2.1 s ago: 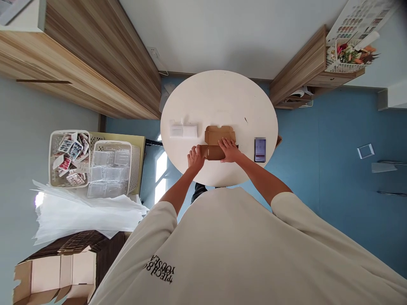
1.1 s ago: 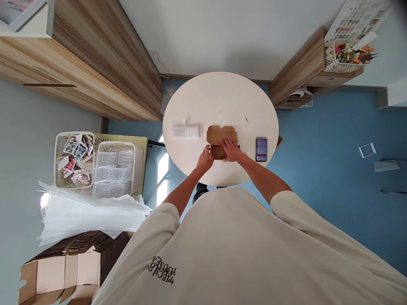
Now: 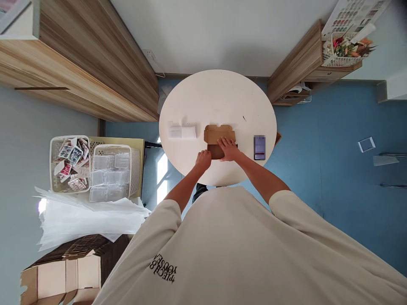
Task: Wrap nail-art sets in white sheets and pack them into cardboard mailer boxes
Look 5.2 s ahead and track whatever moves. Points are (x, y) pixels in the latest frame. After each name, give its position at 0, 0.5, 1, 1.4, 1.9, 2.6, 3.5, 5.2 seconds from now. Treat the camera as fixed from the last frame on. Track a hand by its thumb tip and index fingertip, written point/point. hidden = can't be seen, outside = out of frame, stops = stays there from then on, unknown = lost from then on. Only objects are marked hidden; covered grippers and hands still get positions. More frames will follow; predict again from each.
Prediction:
left hand: (208, 158)/(210, 156) (215, 159)/(218, 146) (216, 158)/(218, 145) (213, 159)/(217, 146) (215, 159)/(218, 145) (213, 159)/(217, 145) (213, 159)/(217, 145) (194, 134)/(193, 126)
right hand: (219, 161)/(218, 140) (219, 161)/(218, 140) (234, 157)/(236, 142) (233, 154)/(235, 144) (236, 153)/(233, 148) (230, 154)/(232, 154) (231, 152)/(231, 154) (224, 159)/(223, 144)

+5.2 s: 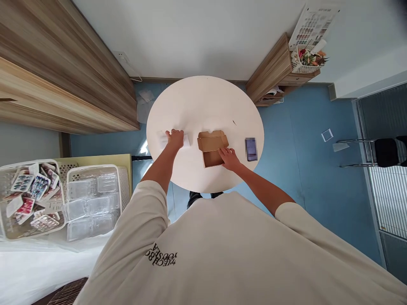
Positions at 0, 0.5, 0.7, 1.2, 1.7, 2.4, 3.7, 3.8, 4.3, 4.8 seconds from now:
white wrapped nail-art set: (184, 139) (186, 142) (187, 143) (217, 157) (220, 159) stops
white wrapped nail-art set: (163, 140) (163, 140) (163, 140) (163, 140) (163, 140) (163, 140) (197, 151) (208, 154) (214, 159) (213, 157)
left hand: (187, 143)/(185, 134) (184, 144)/(184, 137) (185, 144)/(186, 137) (214, 157)/(214, 153) (211, 162)/(213, 159) (200, 155)/(202, 153) (192, 153)/(190, 150) (202, 157)/(201, 154) (209, 161)/(208, 156) (212, 167)/(216, 160)

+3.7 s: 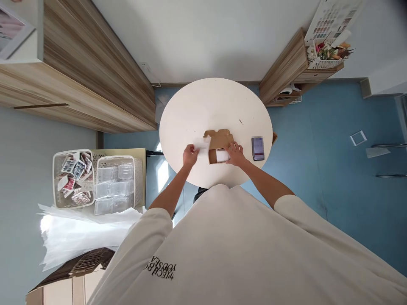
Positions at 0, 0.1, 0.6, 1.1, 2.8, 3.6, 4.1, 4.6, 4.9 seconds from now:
brown cardboard mailer box: (219, 146) (221, 145) (219, 145) (219, 145) (219, 149) (217, 146) (218, 152) (217, 156) (217, 157)
white wrapped nail-art set: (202, 147) (212, 151) (218, 156) (217, 154) (215, 157) (215, 157) (215, 157) hidden hidden
left hand: (197, 150)/(195, 147) (207, 153)/(205, 151) (213, 158)/(212, 153) (217, 164)/(221, 158) (209, 142)/(208, 145) (202, 136)/(205, 141) (207, 147)/(208, 149) (209, 163)/(209, 156) (210, 163)/(209, 157)

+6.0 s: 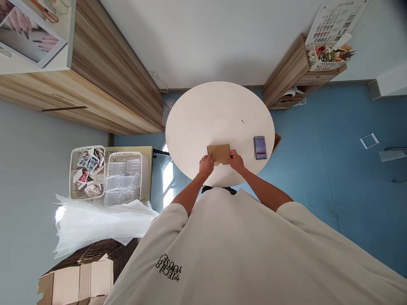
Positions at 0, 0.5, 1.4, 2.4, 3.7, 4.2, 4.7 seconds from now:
left hand: (212, 163)/(212, 155) (209, 156)/(211, 148) (212, 153)/(210, 152) (212, 154)/(211, 147) (207, 151)/(208, 148) (209, 152)/(210, 149) (208, 163)/(212, 157)
right hand: (229, 158)/(229, 155) (229, 157)/(227, 149) (228, 154)/(227, 149) (230, 154)/(228, 149) (232, 150)/(229, 146) (230, 151)/(228, 148) (230, 159)/(227, 155)

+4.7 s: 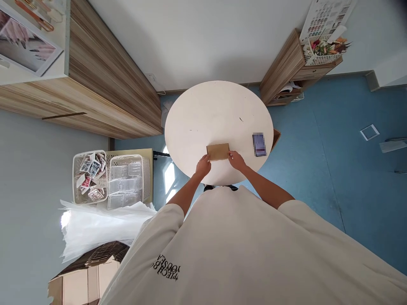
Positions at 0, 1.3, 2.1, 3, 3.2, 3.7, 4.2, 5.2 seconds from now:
brown cardboard mailer box: (218, 152) (229, 150) (295, 143) hidden hidden hidden hidden hidden
left hand: (209, 163)/(211, 156) (220, 160)/(223, 153) (284, 151)/(286, 144) (282, 144)/(283, 137) (274, 145)/(275, 136) (238, 153)/(239, 144) (207, 162)/(205, 151) (172, 200)/(164, 189)
right hand: (230, 157)/(227, 153) (238, 160)/(237, 153) (301, 153)/(301, 147) (298, 146)/(293, 142) (290, 145)/(286, 141) (254, 151)/(250, 147) (221, 156)/(216, 153) (179, 183)/(174, 183)

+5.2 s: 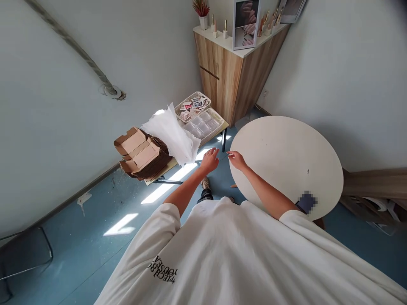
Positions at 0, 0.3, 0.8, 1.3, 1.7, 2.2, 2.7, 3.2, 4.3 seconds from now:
small clear plastic case: hidden hidden (204, 129) (203, 128) (216, 127) (249, 151) (264, 175) (267, 174) (268, 173)
left hand: (217, 158)/(220, 149) (207, 137)/(212, 131) (198, 130)/(203, 124) (198, 131)/(203, 124) (210, 130)/(217, 121) (242, 154)/(251, 144) (258, 174)/(259, 168) (261, 176)/(261, 171) (260, 174)/(263, 168)
right hand: (229, 156)/(226, 153) (219, 141)/(217, 137) (205, 132)/(207, 127) (206, 129)/(206, 126) (219, 126)/(220, 125) (255, 149)/(255, 147) (271, 176)/(271, 174) (274, 178)/(273, 175) (270, 182)/(269, 177)

